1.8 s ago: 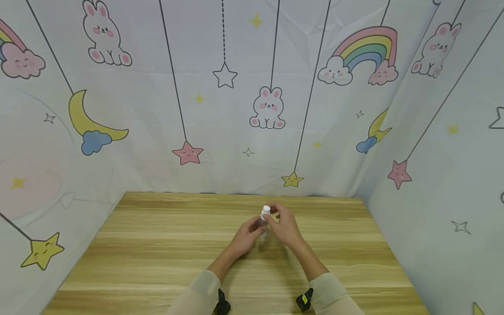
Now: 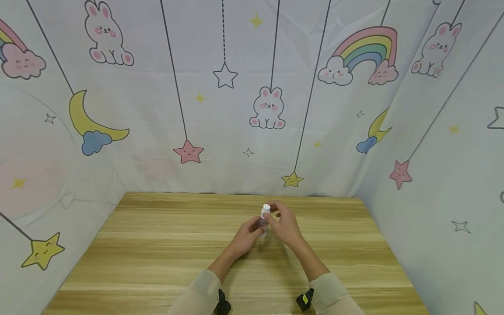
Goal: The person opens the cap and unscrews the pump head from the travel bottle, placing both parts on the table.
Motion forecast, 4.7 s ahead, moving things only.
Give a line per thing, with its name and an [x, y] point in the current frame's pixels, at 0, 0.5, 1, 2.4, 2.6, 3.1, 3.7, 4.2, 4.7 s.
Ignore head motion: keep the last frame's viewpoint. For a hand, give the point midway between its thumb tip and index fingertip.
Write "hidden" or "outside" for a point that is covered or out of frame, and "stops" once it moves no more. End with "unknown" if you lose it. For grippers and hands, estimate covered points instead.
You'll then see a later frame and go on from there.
right hand: [260, 208] [260, 206] [260, 206] [262, 206] [263, 206] [263, 205] [265, 203] [267, 203] [269, 202]

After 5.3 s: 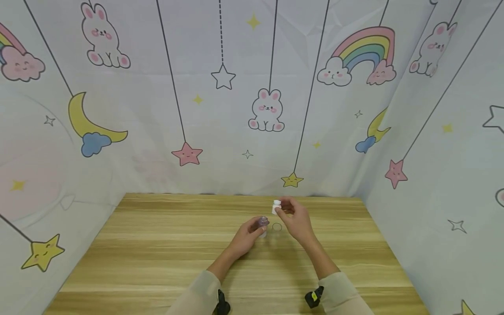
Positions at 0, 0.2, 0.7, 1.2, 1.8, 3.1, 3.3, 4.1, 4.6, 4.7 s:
white pump head: [276, 207] [278, 207] [280, 208] [281, 208] [282, 210] [286, 213] [287, 214] [288, 216] stops
right hand: [272, 203] [274, 203] [276, 204] [277, 204] [279, 205] [282, 209] [283, 209] [284, 211] stops

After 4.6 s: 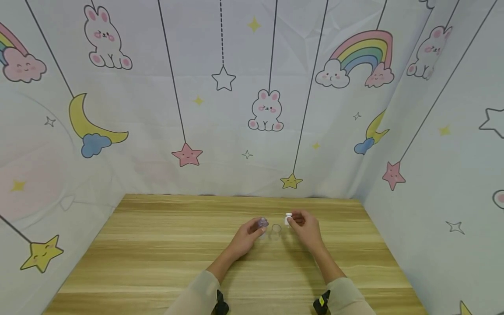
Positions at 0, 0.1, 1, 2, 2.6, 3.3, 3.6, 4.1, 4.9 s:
white pump head: [288, 219] [288, 219] [288, 223] [288, 227] [288, 230] stops
right hand: [284, 215] [284, 215] [284, 219] [284, 223] [284, 226] stops

